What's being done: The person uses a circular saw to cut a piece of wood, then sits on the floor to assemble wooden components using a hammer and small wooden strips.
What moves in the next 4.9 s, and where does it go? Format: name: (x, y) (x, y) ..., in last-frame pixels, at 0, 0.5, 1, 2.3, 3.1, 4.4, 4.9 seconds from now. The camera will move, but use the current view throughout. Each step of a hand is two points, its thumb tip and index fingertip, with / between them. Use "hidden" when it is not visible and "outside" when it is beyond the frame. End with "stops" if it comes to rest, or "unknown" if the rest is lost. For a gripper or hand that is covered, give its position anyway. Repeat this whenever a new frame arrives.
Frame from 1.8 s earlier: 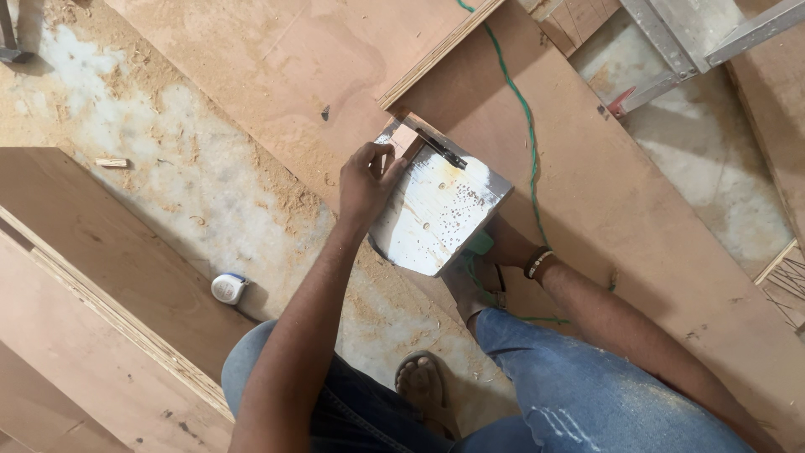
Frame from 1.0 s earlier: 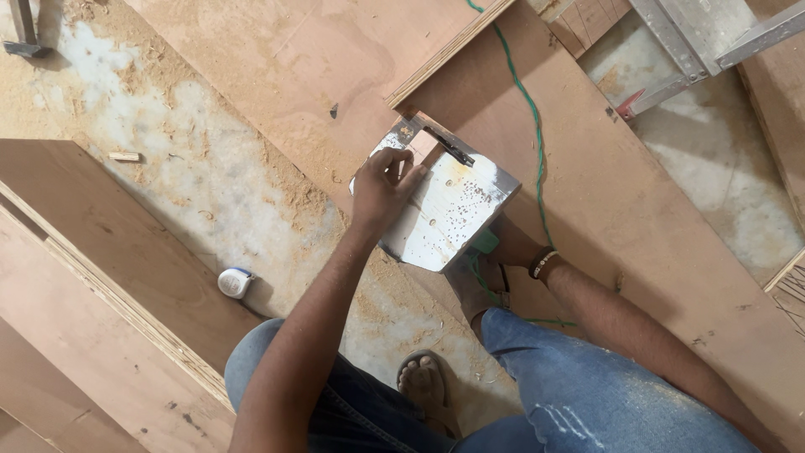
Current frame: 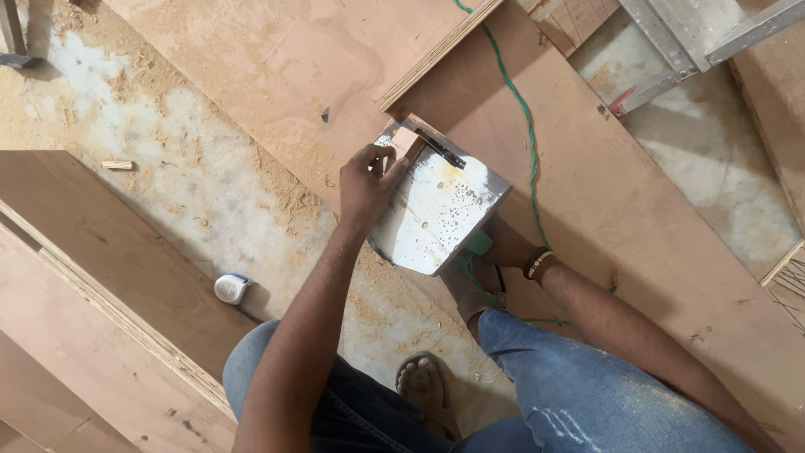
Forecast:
left hand: (404, 162)/(391, 157) (409, 166)/(396, 155) (411, 169)/(396, 154) (412, 171)/(386, 139) (418, 172)/(401, 156) (415, 166)/(406, 153) (410, 163)/(404, 151)

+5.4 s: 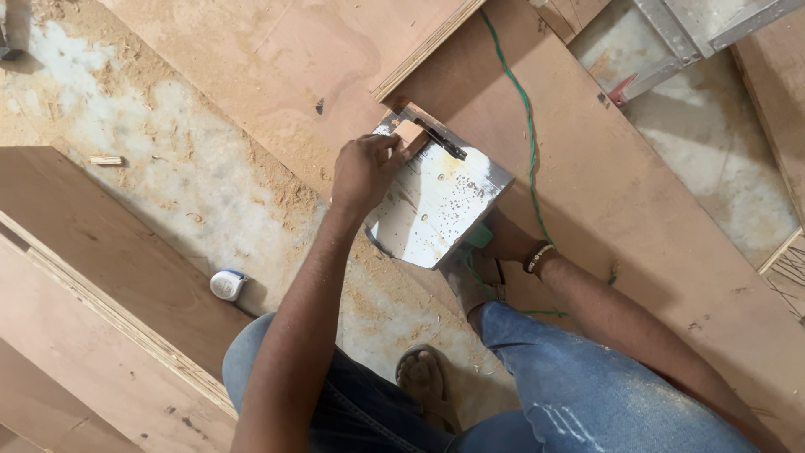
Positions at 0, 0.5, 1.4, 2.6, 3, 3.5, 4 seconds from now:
circular saw with white base plate: (439, 205) (440, 204) (439, 202) (452, 183) (454, 182) (447, 186) (446, 192)
small plywood piece with white face: (404, 141) (407, 142) (404, 143) (362, 192) (364, 184) (355, 182) (381, 172)
left hand: (407, 153)/(397, 139) (411, 155)/(404, 143) (409, 155)/(401, 140) (333, 160)/(374, 160) (333, 157)/(363, 151) (343, 149)/(358, 158) (389, 176)/(380, 150)

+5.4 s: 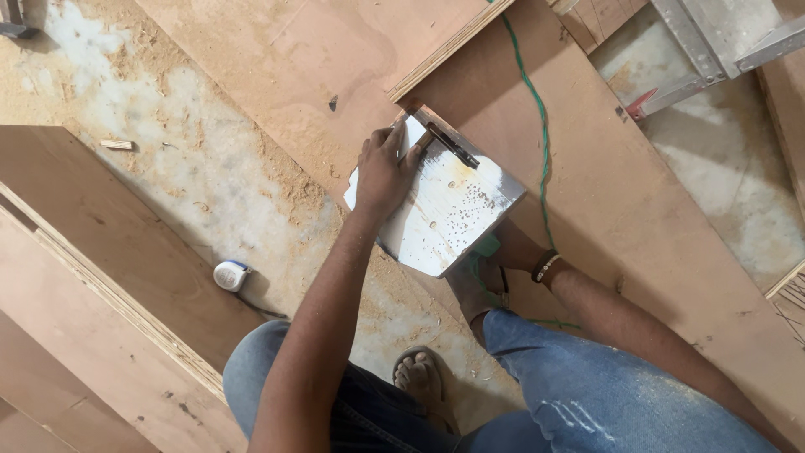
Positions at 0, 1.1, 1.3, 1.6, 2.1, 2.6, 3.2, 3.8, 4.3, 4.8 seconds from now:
circular saw with white base plate: (447, 209) (448, 206) (435, 195) (435, 203) (501, 151) (532, 177) stops
small plywood piece with white face: (402, 143) (429, 167) (407, 191) (348, 235) (335, 241) (320, 225) (166, 430) (204, 283) (122, 321) (159, 342)
left hand: (417, 150)/(399, 120) (445, 180)/(422, 145) (415, 206)/(400, 183) (346, 190)/(362, 191) (327, 199)/(345, 200) (294, 185)/(324, 193) (155, 414)/(83, 326) (249, 323)/(206, 275) (192, 334)/(178, 290) (224, 373)/(184, 329)
right hand: (479, 252)/(474, 219) (479, 246)/(470, 224) (482, 244)/(475, 222) (472, 242)/(469, 228) (538, 175)/(540, 170) (593, 212)/(608, 185) (82, 449)/(13, 348) (164, 299)/(138, 203) (43, 369)/outside (92, 339)/(73, 276)

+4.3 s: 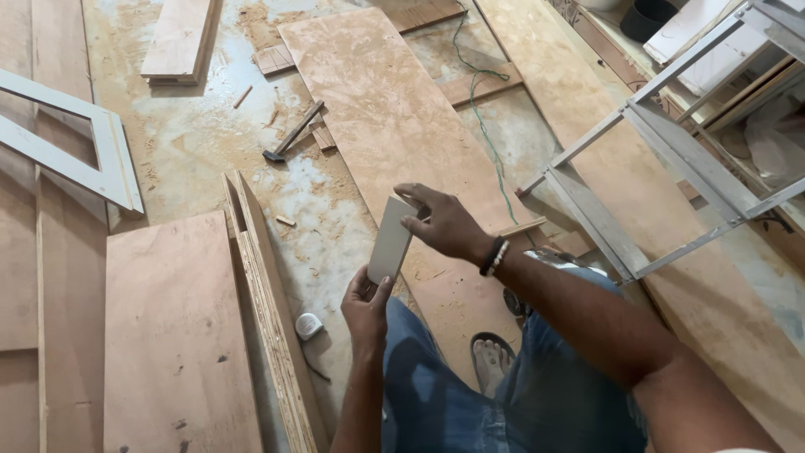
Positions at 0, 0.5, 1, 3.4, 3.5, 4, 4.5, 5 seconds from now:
small plywood piece with white face: (391, 242) (388, 265) (364, 243) (299, 198) (306, 207) (281, 192) (271, 180) (267, 190)
left hand: (388, 278)/(375, 264) (403, 300)/(381, 277) (369, 285)/(361, 265) (307, 198)/(302, 203) (309, 206)/(303, 211) (296, 194)/(285, 206) (285, 187)/(282, 197) (255, 186)/(251, 209)
right hand: (404, 222)/(399, 186) (391, 236)/(389, 215) (372, 227)/(366, 202) (385, 123)/(395, 104) (388, 125)/(398, 106) (396, 132)/(410, 114) (391, 138)/(384, 141) (354, 111)/(346, 104)

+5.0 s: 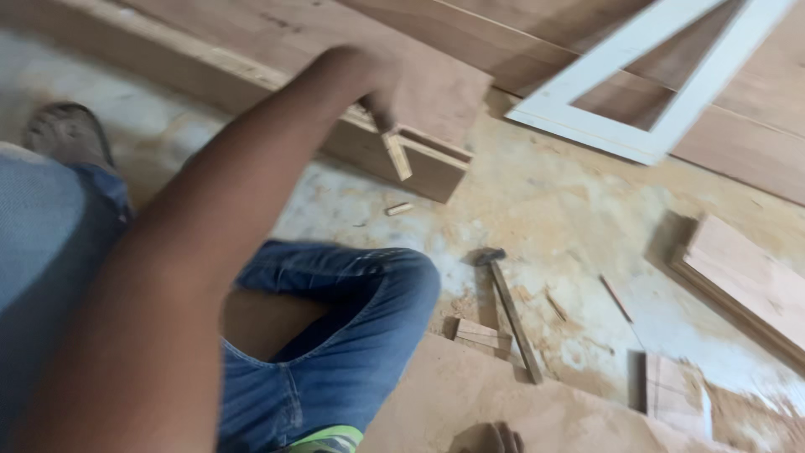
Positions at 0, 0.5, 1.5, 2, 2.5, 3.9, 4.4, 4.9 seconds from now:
small plywood piece with white face: (394, 151) (516, 148) (461, 116) (444, 130) (490, 177) (446, 121) (483, 154) (474, 162)
wooden-handled hammer: (511, 312) (511, 312) (511, 312) (511, 312) (511, 312) (511, 312) (515, 310) (531, 242)
left hand: (396, 130)/(378, 117) (508, 128)/(486, 131) (433, 96)/(438, 117) (409, 99)/(416, 122) (412, 155)/(424, 113) (431, 138)/(454, 113) (465, 164)/(462, 153) (458, 160)/(455, 150)
right hand: (480, 408)/(495, 400) (464, 451)/(487, 430) (514, 386)/(537, 397) (497, 116)/(491, 125) (533, 167)/(518, 177) (461, 97)/(472, 98) (486, 293)/(513, 289) (526, 237)/(526, 235)

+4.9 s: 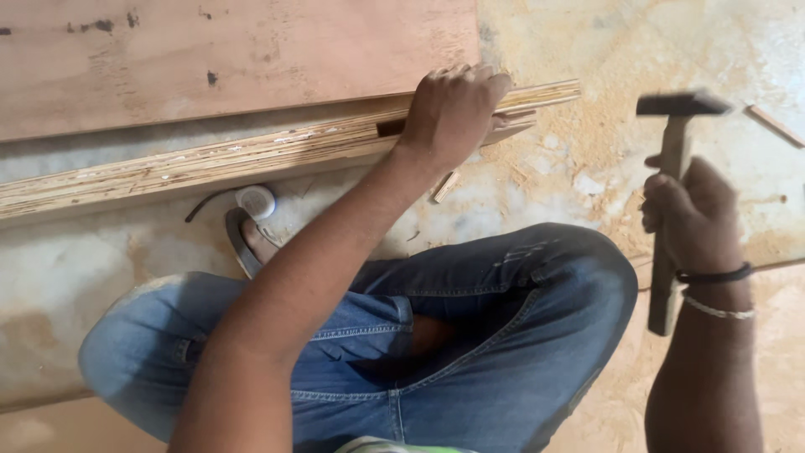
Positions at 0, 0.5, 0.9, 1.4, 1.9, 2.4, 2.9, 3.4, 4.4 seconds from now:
small plywood piece with white face: (525, 97) (489, 94) (476, 100) (474, 96) (467, 100) (483, 99) (471, 86) (468, 80) (470, 96)
wooden-handled hammer: (672, 189) (587, 173) (558, 198) (531, 199) (488, 178) (511, 180) (506, 178) (525, 173) (481, 176)
left hand: (497, 106)/(487, 94) (468, 105)/(450, 100) (450, 114)/(426, 95) (448, 118)/(438, 86) (440, 125)/(429, 95) (455, 122)/(445, 93) (460, 107)/(449, 80) (451, 102)/(442, 76) (444, 124)/(425, 94)
right hand: (659, 180)/(651, 170) (576, 185)/(572, 128) (549, 194)/(548, 145) (529, 183)/(522, 145) (479, 194)/(489, 128) (493, 194)/(513, 130) (489, 196)/(509, 135) (502, 192)/(533, 131) (464, 213)/(482, 144)

